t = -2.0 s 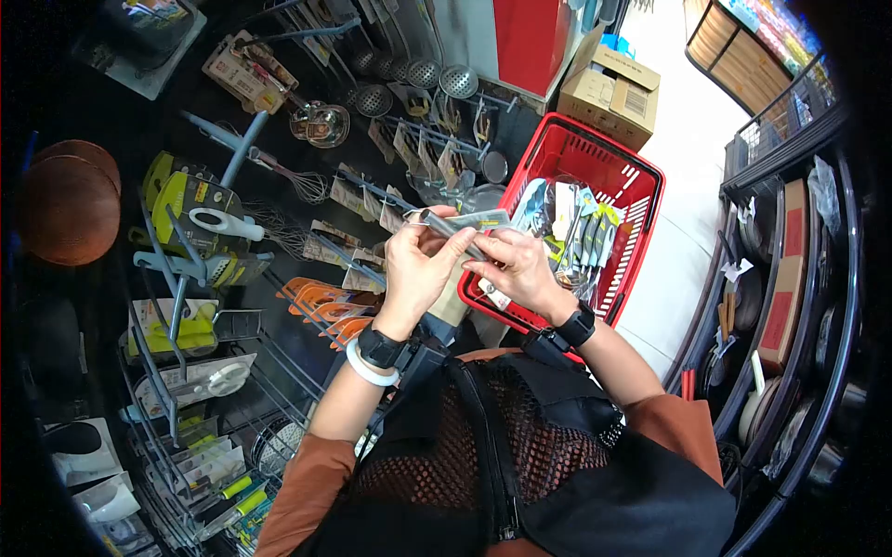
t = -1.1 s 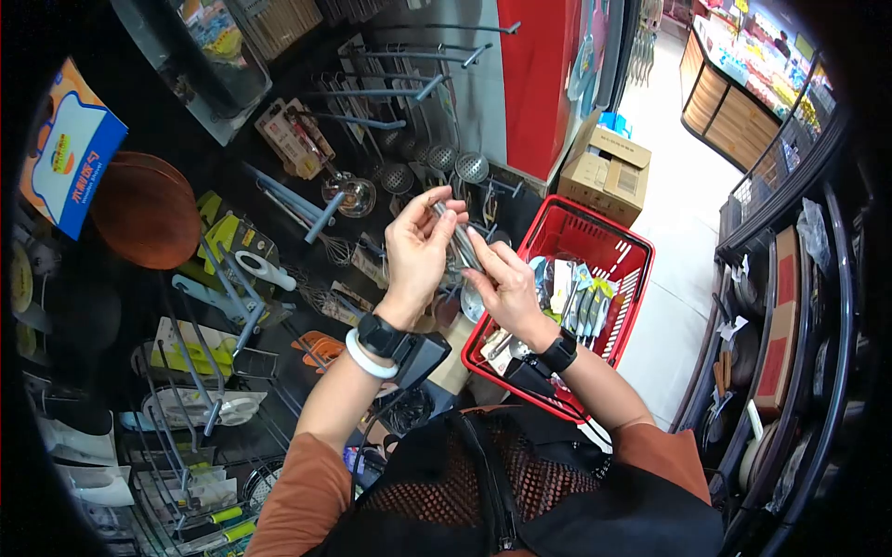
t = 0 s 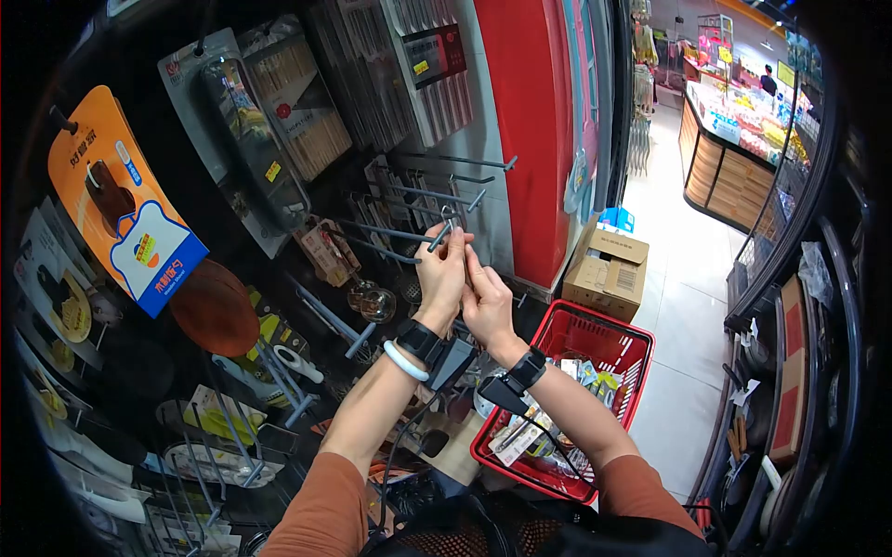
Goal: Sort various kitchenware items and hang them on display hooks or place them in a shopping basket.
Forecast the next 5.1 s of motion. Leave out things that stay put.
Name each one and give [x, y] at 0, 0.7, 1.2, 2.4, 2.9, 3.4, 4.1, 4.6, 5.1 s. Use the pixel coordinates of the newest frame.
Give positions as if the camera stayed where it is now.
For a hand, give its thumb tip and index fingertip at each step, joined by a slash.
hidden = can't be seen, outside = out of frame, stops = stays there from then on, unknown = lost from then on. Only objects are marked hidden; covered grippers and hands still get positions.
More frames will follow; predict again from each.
steel skimmer with blue tag: [459, 262] [403, 262] [422, 272] stops
steel skimmer with blue tag: hidden hidden [559, 410] [553, 394] [502, 355] [483, 286] [447, 277] [438, 276] [445, 280]
left hand: [455, 225]/[455, 223] [391, 212]/[393, 209] [421, 286]/[394, 266] [526, 395]/[520, 368] [498, 301]/[487, 285] [475, 232]/[469, 221] [432, 232]/[439, 233] [421, 236]/[418, 227] [463, 381]/[464, 355]
right hand: [464, 280]/[469, 242] [576, 382]/[587, 356] [551, 414]/[554, 411] [543, 416]/[550, 414] [503, 381]/[509, 344] [484, 311]/[486, 274] [460, 301]/[448, 265] [583, 360]/[583, 344] [566, 420]/[574, 414]

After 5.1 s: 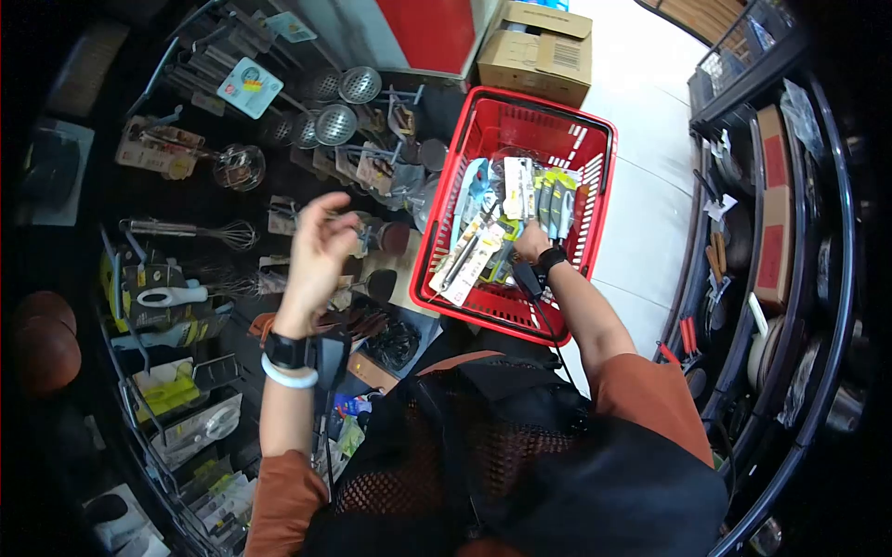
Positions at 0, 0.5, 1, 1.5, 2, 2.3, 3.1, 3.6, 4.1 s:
steel ladle on white card: [519, 195] [517, 199] [294, 271] [232, 195] [229, 182] [217, 160] [215, 150] stops
left hand: [351, 231]/[343, 195] [366, 300]/[364, 269] [301, 230]/[289, 215] [222, 143]/[208, 126] [201, 140]/[190, 135] [190, 134]/[181, 138] [327, 230]/[311, 203] [355, 249]/[350, 226] [341, 285]/[336, 268]
right hand: [520, 235]/[529, 225] [512, 231]/[528, 213] [388, 280]/[374, 247] [332, 234]/[283, 174] [305, 222]/[253, 167] [444, 236]/[425, 191] [580, 271]/[590, 248] [544, 253]/[564, 221] [544, 234]/[552, 212]

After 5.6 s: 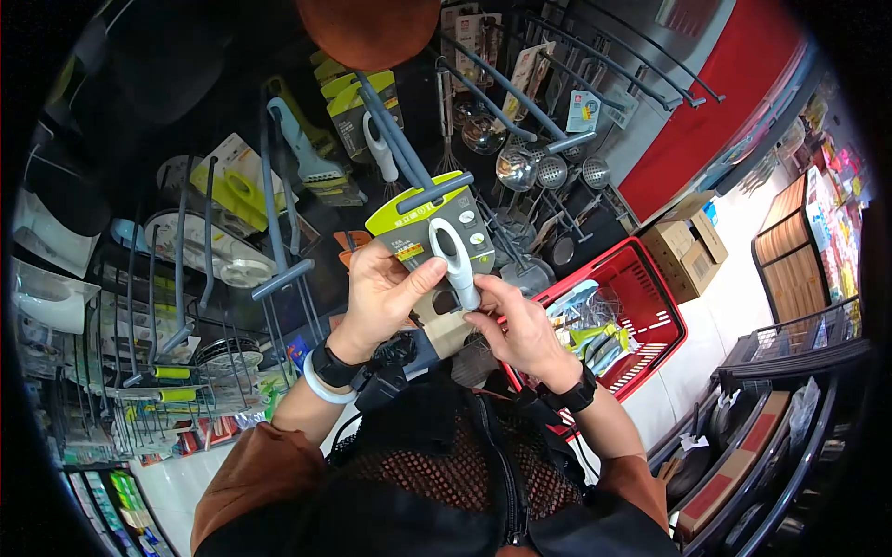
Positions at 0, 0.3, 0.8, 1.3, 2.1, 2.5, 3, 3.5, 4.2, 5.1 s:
white-handled whisk on green card: [460, 276] [457, 284] [447, 266] [403, 191] [388, 160] [388, 160] [388, 160] [388, 160] hidden hidden
blue-handled whisk on green card: hidden hidden hidden hidden [603, 361] [613, 363] [505, 282] [475, 274] [411, 184] [405, 193]
left hand: [440, 263]/[440, 231] [444, 272]/[443, 236] [435, 240]/[429, 209] [402, 163]/[386, 156] [383, 178]/[371, 167] [379, 227]/[363, 207] [487, 281]/[453, 214] [463, 253]/[448, 214] [390, 169]/[376, 152] [373, 238]/[350, 217]
right hand: [473, 313]/[479, 275] [467, 316]/[472, 279] [458, 305]/[467, 263] [497, 284]/[502, 241] [573, 375]/[592, 374] [588, 375]/[593, 375] [538, 327]/[539, 306] [493, 320]/[501, 295] [550, 306]/[560, 282] [566, 362]/[570, 373]

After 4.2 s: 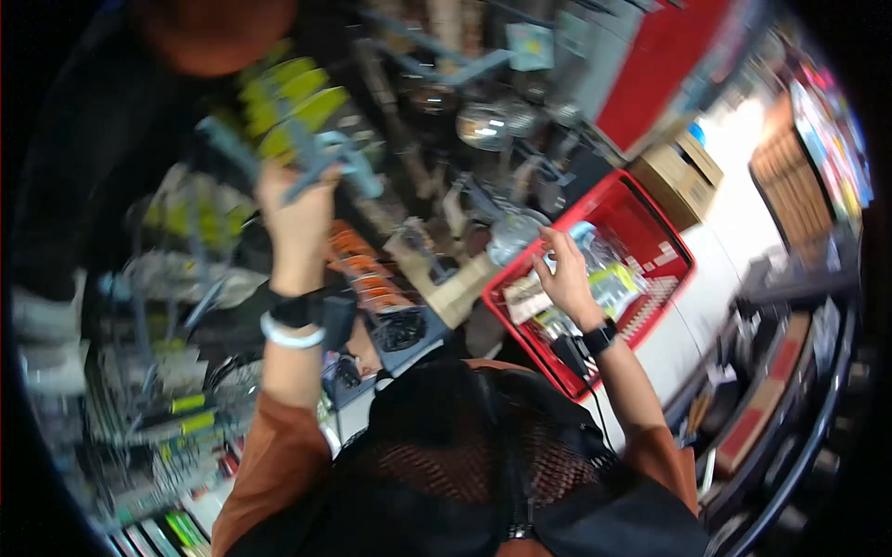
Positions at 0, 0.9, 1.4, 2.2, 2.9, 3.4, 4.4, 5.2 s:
white-handled whisk on green card: hidden [603, 300] [617, 261] [431, 273] [382, 214] [358, 189] stops
wire strainer on white card: [530, 295] [530, 295] [530, 295] hidden hidden [531, 294] [571, 266] [373, 411]
left hand: [326, 153]/[309, 140] [318, 228]/[286, 214] [428, 248]/[433, 239] [401, 260]/[365, 216] [347, 196]/[319, 170] [320, 196]/[297, 183] [416, 308]/[396, 287] [289, 470]/[270, 457]
right hand: [538, 258]/[543, 231] [574, 312]/[580, 322] [587, 298]/[592, 297] [466, 315]/[474, 307] [439, 287]/[433, 252] [552, 296]/[554, 277] [584, 253]/[587, 243] [371, 418]/[358, 404]

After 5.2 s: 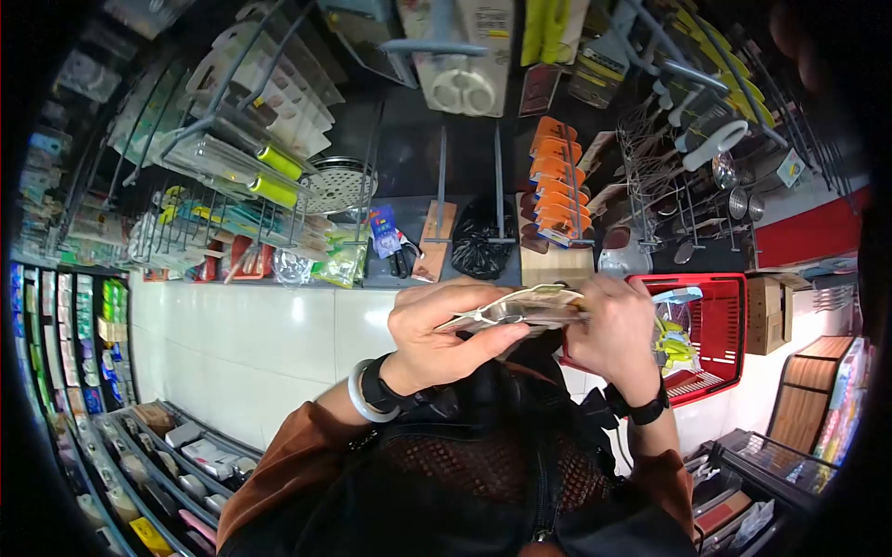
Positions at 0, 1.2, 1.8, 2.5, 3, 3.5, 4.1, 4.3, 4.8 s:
wire strainer on white card: [523, 312] [446, 262] [447, 265] [445, 208] [447, 192] stops
left hand: [524, 321]/[511, 290] [430, 223]/[428, 219] [435, 218]/[433, 218] [441, 210]/[440, 189] [441, 201]/[439, 179] [433, 222]/[431, 203] [533, 288]/[529, 271] [549, 295]/[546, 276] [622, 305]/[632, 291]
right hand: [582, 316]/[587, 294] [446, 258]/[460, 247] [451, 242]/[450, 244] [456, 191]/[458, 201] [483, 266]/[489, 268] [628, 348]/[629, 345] [654, 316]/[654, 337] [643, 318]/[642, 329] [676, 343]/[674, 343]

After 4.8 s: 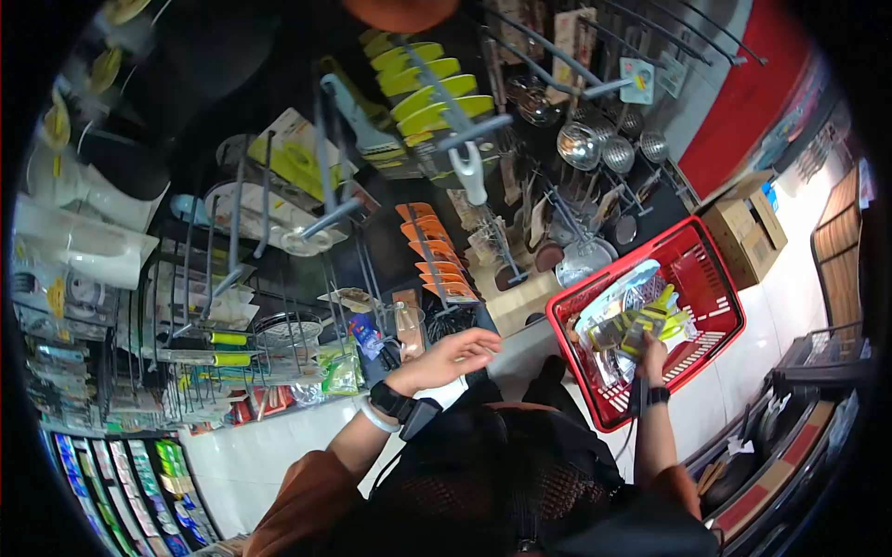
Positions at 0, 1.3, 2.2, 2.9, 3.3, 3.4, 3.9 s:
green-handled grater: [634, 323] [398, 304] [407, 250] [384, 153] [370, 157] stops
light blue grater: [644, 323] [452, 284] [577, 284] [464, 234] [445, 236] [444, 235] [434, 232]
left hand: [488, 357]/[500, 337] [429, 327]/[438, 303] [414, 280]/[412, 257] [392, 182]/[380, 169] [387, 293]/[369, 237] [401, 294]/[379, 237] [408, 258]/[396, 226]
right hand: [644, 330]/[644, 330] [472, 327]/[460, 323] [568, 326]/[554, 311] [480, 286]/[472, 289] [464, 282]/[458, 285] [461, 279]/[457, 284] [457, 276]/[452, 274]

